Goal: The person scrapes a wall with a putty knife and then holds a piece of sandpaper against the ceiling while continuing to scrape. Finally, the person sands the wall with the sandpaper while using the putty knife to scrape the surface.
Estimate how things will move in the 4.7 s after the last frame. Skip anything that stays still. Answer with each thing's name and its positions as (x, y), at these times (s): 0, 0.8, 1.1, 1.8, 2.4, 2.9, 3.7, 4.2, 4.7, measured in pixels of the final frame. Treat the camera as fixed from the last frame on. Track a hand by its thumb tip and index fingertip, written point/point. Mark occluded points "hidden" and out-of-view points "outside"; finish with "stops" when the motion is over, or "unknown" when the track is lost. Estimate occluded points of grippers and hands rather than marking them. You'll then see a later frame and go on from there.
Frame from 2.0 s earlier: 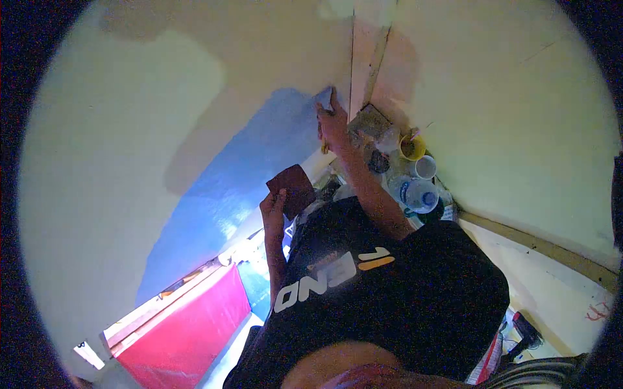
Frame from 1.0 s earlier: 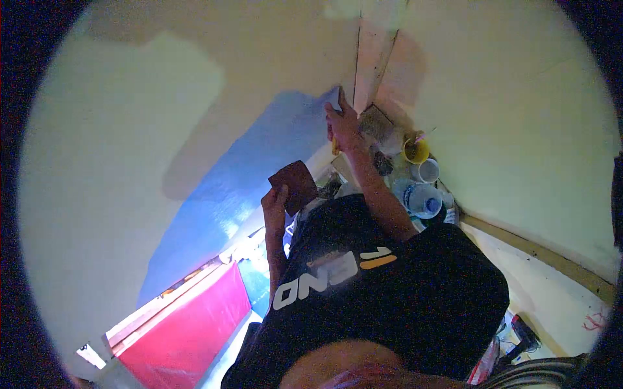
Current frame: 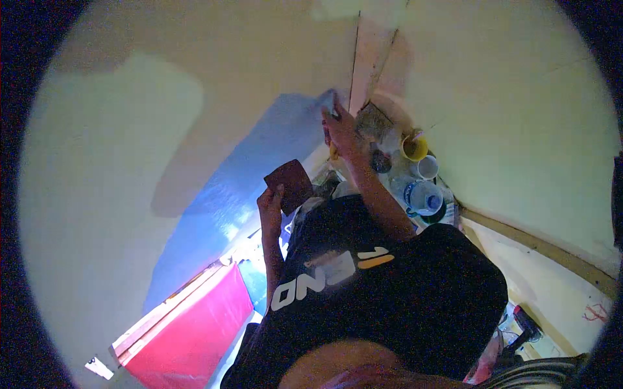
putty knife with yellow handle: (330, 124) (331, 124) (338, 115) (337, 122) (334, 121) (327, 124) (329, 123) (340, 116) (338, 121)

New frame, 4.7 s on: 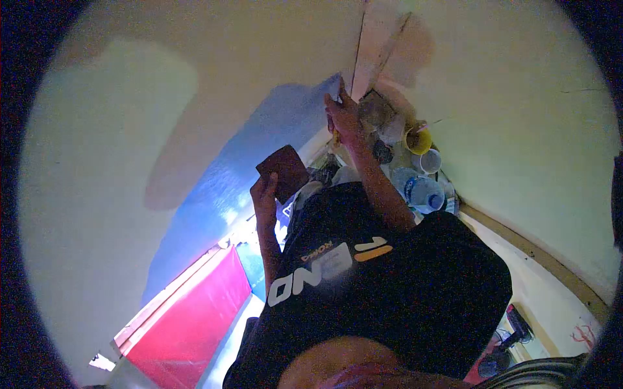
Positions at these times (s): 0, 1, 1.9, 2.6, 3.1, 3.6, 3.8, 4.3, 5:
putty knife with yellow handle: (334, 111) (333, 112) (331, 115) (333, 112) (335, 108) (334, 109) (334, 111) (334, 112) (322, 139)
dark red sandpaper sheet: (283, 172) (285, 177) (284, 180) (283, 179) (285, 180) (284, 181) (283, 181) (283, 182) (274, 193)
left hand: (274, 175)/(276, 171) (276, 180)/(277, 177) (276, 181)/(279, 178) (276, 183)/(278, 180) (277, 185)/(280, 182) (276, 185)/(280, 181) (276, 185)/(280, 180) (274, 186)/(278, 184) (265, 197)/(272, 195)
right hand: (324, 100)/(336, 85) (320, 102)/(336, 84) (319, 111)/(325, 92) (323, 96)/(329, 94) (328, 94)/(333, 96) (324, 99)/(338, 83) (320, 104)/(336, 85) (323, 102)/(329, 94) (304, 133)/(307, 114)

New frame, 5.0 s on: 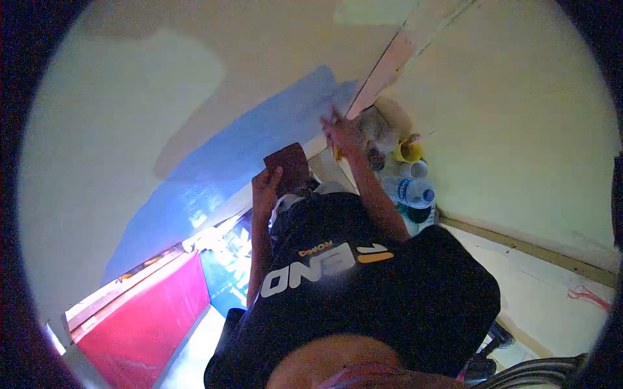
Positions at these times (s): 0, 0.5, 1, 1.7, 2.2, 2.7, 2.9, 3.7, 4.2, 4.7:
putty knife with yellow handle: (334, 132) (307, 188) (334, 178) (312, 160) (184, 178) (166, 165) (111, 172) (139, 163) (163, 162) (146, 162)
dark red sandpaper sheet: (288, 167) (270, 157) (267, 161) (189, 179) (89, 162) (88, 170) (90, 164) (84, 150) (81, 159) (78, 164)
left hand: (280, 169)/(284, 170) (263, 168)/(264, 168) (262, 171)/(268, 167) (179, 200)/(177, 188) (90, 185)/(81, 186) (85, 193)/(79, 207) (90, 189)/(85, 202) (90, 185)/(71, 185) (86, 188)/(65, 188) (84, 192)/(65, 192)
right hand: (321, 123)/(324, 109) (294, 194)/(294, 189) (322, 181)/(325, 180) (301, 158)/(301, 164) (169, 188)/(172, 181) (151, 158)/(153, 170) (101, 171)/(111, 189) (126, 160)/(142, 186) (152, 153)/(165, 175) (131, 154)/(145, 158)

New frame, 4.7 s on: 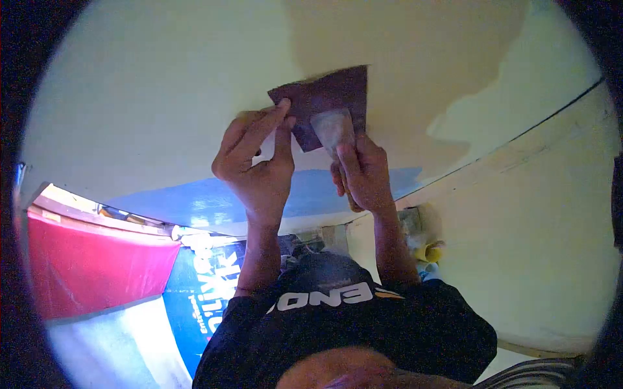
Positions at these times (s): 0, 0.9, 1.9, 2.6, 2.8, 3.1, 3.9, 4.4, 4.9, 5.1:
putty knife with yellow handle: (343, 156) (351, 150) (349, 154) (349, 144) (353, 162) (350, 162) (347, 170) (346, 156) (351, 158) (360, 179)
left hand: (283, 122)/(284, 103) (297, 139)/(289, 106) (299, 141)/(292, 106) (297, 143)/(291, 106) (295, 145)/(290, 109) (292, 144)/(286, 111) (290, 147)/(285, 122) (294, 146)/(287, 109) (297, 143)/(290, 109) (300, 143)/(291, 108)
right hand: (341, 142)/(337, 151) (351, 135)/(342, 146) (348, 144)/(343, 160) (346, 131)/(343, 149) (349, 142)/(347, 160) (349, 141)/(344, 160) (339, 172)/(342, 167) (329, 157)/(343, 146) (334, 159)/(353, 151) (346, 182)/(364, 177)

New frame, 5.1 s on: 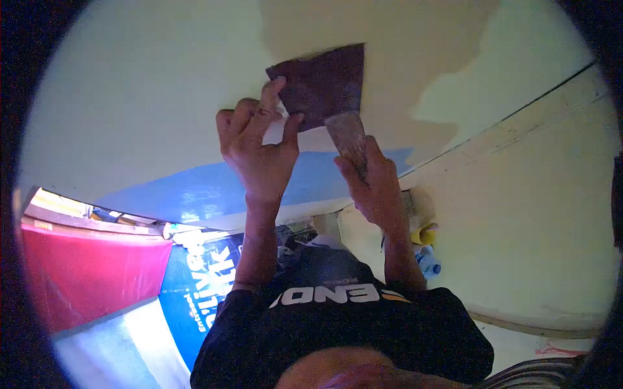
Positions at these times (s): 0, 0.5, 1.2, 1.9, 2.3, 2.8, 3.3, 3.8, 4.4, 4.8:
putty knife with yellow handle: (355, 156) (349, 139) (361, 158) (344, 140) (350, 148) (353, 163) (339, 127) (338, 116) (344, 121) (346, 112)
dark red sandpaper sheet: (320, 86) (319, 83) (319, 83) (317, 81) (316, 80) (315, 80) (310, 75) stops
left hand: (293, 119)/(284, 81) (292, 117)/(284, 79) (292, 118)/(284, 80) (289, 117)/(282, 78) (289, 115)/(281, 76) (286, 114)/(279, 78) (288, 112)/(280, 74) stops
right hand: (341, 159)/(359, 154) (336, 147)/(355, 139) (348, 161)/(337, 155) (338, 127)/(321, 145) (345, 135)/(332, 154) (345, 156)/(335, 178) (333, 119)/(321, 151) (335, 108)/(321, 146) (339, 109)/(329, 142) (342, 100)/(331, 135)

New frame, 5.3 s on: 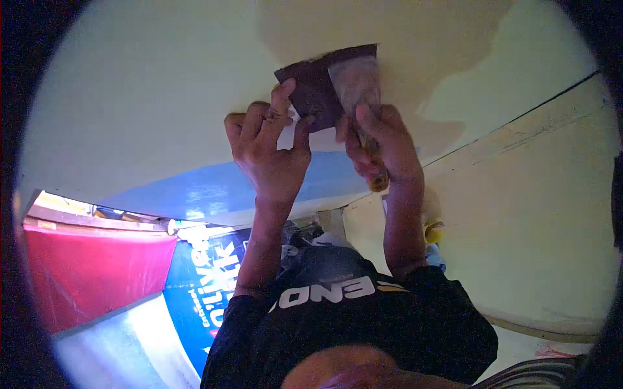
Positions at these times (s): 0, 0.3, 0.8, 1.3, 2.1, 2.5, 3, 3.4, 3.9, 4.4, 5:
putty knife with yellow handle: (365, 117) (358, 119) (360, 150) (362, 176) (354, 126) (350, 131) (364, 169) (350, 117) (375, 168) (379, 183) (403, 203)
dark red sandpaper sheet: (325, 86) (323, 85) (327, 85) (327, 85) (322, 77) (322, 79) (323, 80) (328, 72) (342, 87) (353, 93) (289, 143)
left hand: (301, 121)/(294, 84) (301, 121)/(295, 87) (301, 120)/(292, 84) (302, 118)/(292, 80) (299, 118)/(287, 80) (299, 119)/(285, 80) (300, 119)/(285, 79) (309, 117)/(294, 78) (322, 121)/(305, 87) (358, 133)/(329, 85) (325, 161)/(291, 145)
right hand: (362, 100)/(346, 138) (355, 109)/(344, 143) (355, 136)/(343, 163) (361, 165)/(347, 191) (346, 109)/(334, 140) (346, 117)/(331, 145) (385, 152)/(344, 185) (350, 115)/(353, 124) (368, 166)/(370, 163) (376, 186)/(381, 187) (404, 192)/(391, 187)

